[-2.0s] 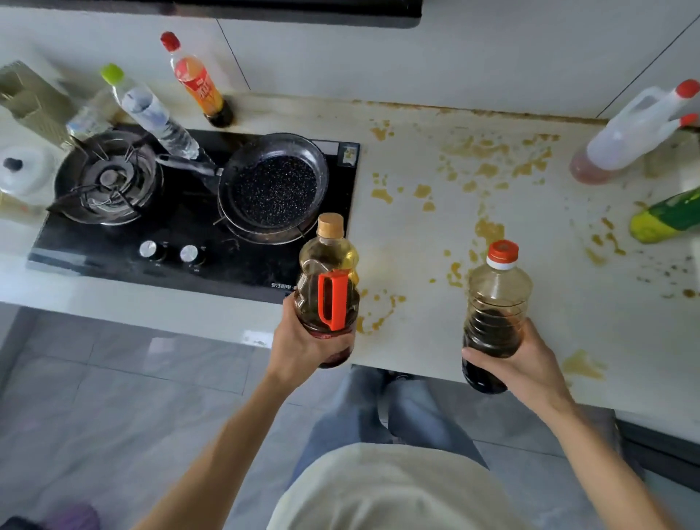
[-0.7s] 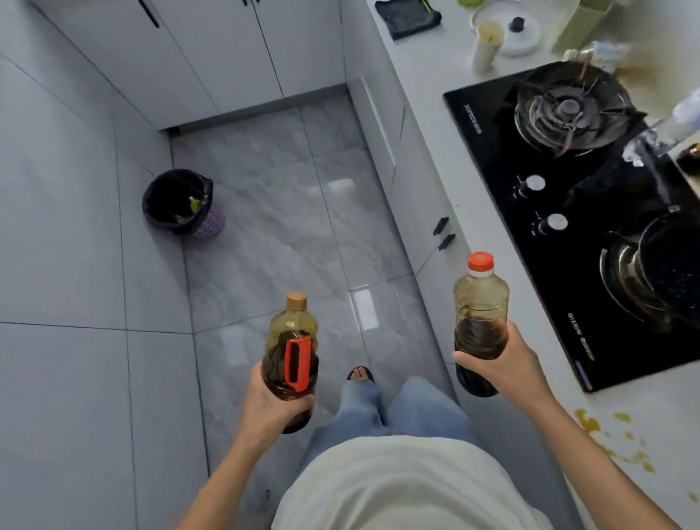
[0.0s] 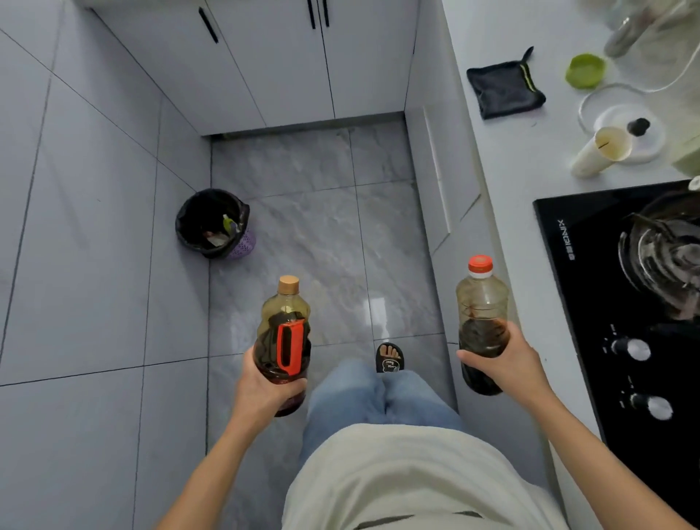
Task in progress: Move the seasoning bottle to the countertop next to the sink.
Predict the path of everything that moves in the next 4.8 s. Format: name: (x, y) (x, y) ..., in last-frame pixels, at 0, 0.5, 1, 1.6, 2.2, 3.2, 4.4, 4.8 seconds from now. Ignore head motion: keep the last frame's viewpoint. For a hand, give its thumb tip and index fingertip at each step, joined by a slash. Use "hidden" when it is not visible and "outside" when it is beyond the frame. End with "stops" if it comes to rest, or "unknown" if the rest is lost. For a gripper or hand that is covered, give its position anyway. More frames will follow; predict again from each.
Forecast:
dark sauce bottle with red handle and tan cap: (283, 345) (237, 258) (272, 110) (263, 57) outside outside outside outside
clear ribbed bottle of dark sauce with red cap: (482, 325) (422, 201) (437, 181) (416, 47) (424, 25) outside outside outside
left hand: (307, 388)/(272, 346) (259, 293)/(228, 266) (284, 143)/(262, 120) (273, 83)/(252, 76) outside outside outside outside
right hand: (456, 357)/(483, 327) (389, 213)/(416, 193) (403, 175)/(433, 167) (386, 31)/(412, 23) outside/(420, 4) outside outside outside

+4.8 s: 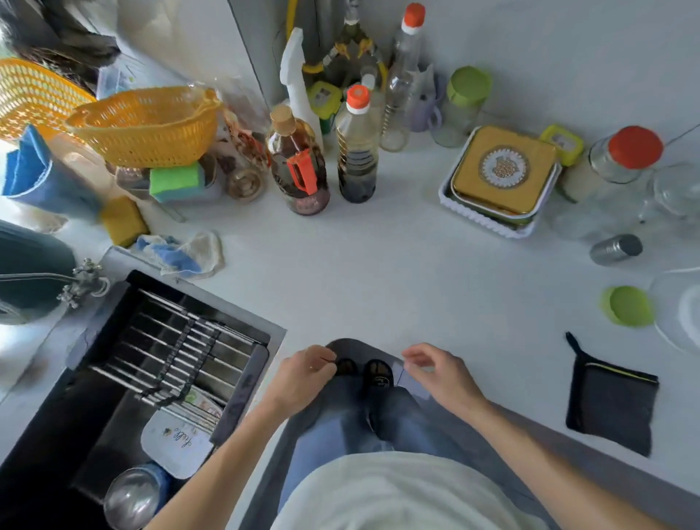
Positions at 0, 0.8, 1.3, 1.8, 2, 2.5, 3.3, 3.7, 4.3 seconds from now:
left hand: (329, 368)/(336, 361) (372, 414)/(367, 425) (519, 515)/(517, 517) (553, 502)/(551, 508) (630, 522)/outside outside outside outside outside
right hand: (408, 367)/(402, 360) outside outside outside outside outside outside outside outside

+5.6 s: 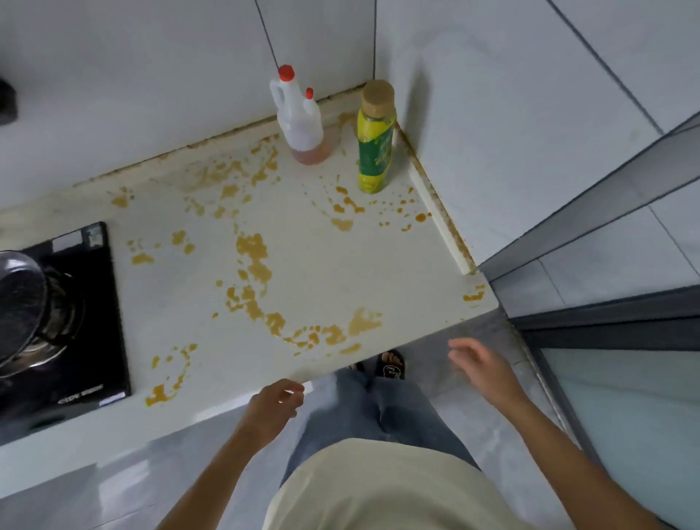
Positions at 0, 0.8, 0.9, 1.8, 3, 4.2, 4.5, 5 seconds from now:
white plastic jug with two red caps: (300, 120) (300, 120) (300, 120) (287, 137) (264, 416) outside outside outside
green and yellow bottle with gold cap: (375, 140) (386, 141) (388, 140) (391, 144) (411, 322) (192, 454) (108, 504) outside
left hand: (296, 399)/(302, 397) (315, 168)/(278, 151) (321, 156)/(276, 138) (318, 162)/(278, 135) (303, 428)/(255, 418) outside outside outside
right hand: (453, 356)/(447, 349) (349, 161)/(393, 131) (348, 161)/(389, 132) (357, 166)/(371, 152) (404, 366)/(406, 341) outside/(154, 517) outside outside

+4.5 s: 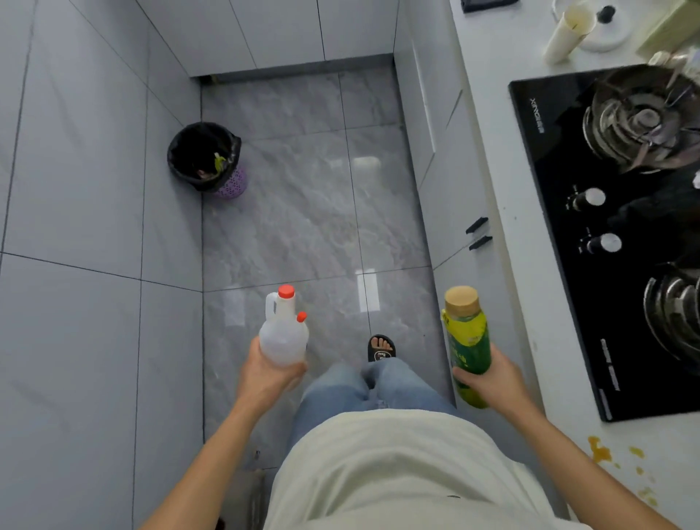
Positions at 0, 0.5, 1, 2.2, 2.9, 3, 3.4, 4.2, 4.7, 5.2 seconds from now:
white plastic jug with two red caps: (283, 332) (238, 276) (262, 128) outside outside outside outside outside outside outside
green and yellow bottle with gold cap: (468, 345) (409, 187) (418, 171) outside outside outside outside outside outside outside
left hand: (302, 368)/(296, 332) (254, 302)/(244, 280) (268, 144)/(261, 134) outside outside outside outside outside outside outside
right hand: (454, 375)/(463, 350) (388, 207)/(402, 187) (395, 185)/(409, 172) outside outside outside outside outside outside outside

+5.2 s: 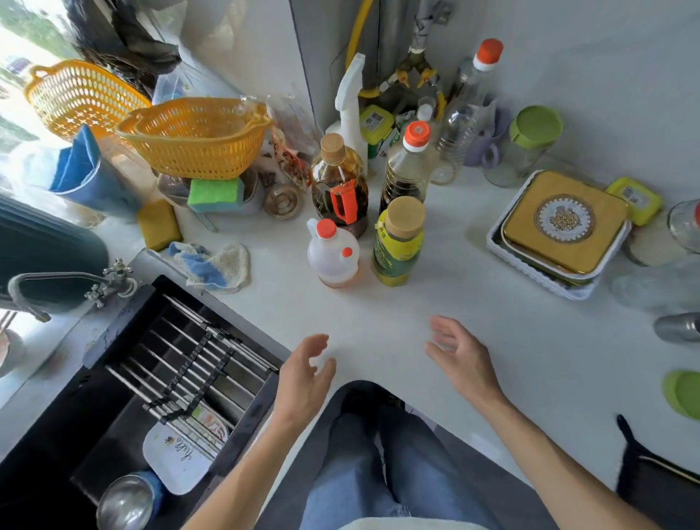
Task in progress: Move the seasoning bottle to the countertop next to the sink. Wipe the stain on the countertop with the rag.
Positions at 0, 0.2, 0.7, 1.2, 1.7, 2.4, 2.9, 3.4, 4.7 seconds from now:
dark gray rag with yellow trim: (661, 484) (661, 484) (661, 484) (661, 484) (658, 496) outside outside outside outside
left hand: (330, 361)/(328, 339) (340, 408)/(349, 399) (449, 443)/(459, 444) (600, 483)/(611, 450) (595, 487)/(605, 445) (558, 508)/(565, 509) outside outside outside
right hand: (428, 349)/(430, 324) (470, 414)/(462, 394) outside (636, 515)/(688, 509) (633, 490)/(671, 487) outside outside outside outside

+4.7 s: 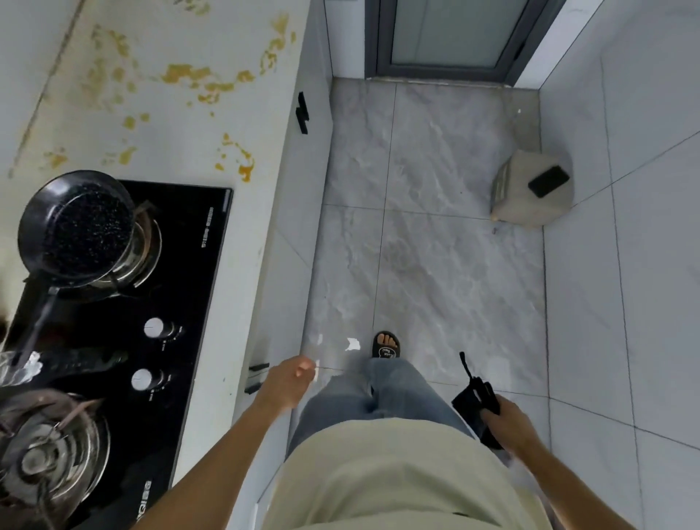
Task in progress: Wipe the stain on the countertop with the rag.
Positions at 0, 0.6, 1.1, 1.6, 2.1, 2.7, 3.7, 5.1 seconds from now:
dark gray rag with yellow trim: (479, 410) (411, 231) (435, 193) (305, 88) (236, 148) (255, 150) (256, 127) (252, 51)
left hand: (311, 366)/(312, 369) (288, 317)/(294, 325) (294, 194)/(301, 199) (270, 190)/(273, 187) (270, 199)/(246, 198) (274, 204)/(239, 200) (261, 188)/(249, 191) (243, 159)/(221, 161)
right hand: (487, 417)/(484, 416) (419, 234)/(414, 232) (446, 196)/(443, 197) (318, 91)/(312, 86) (263, 161)/(234, 167) (263, 176)/(238, 164) (262, 152)/(237, 138) (245, 70)/(236, 52)

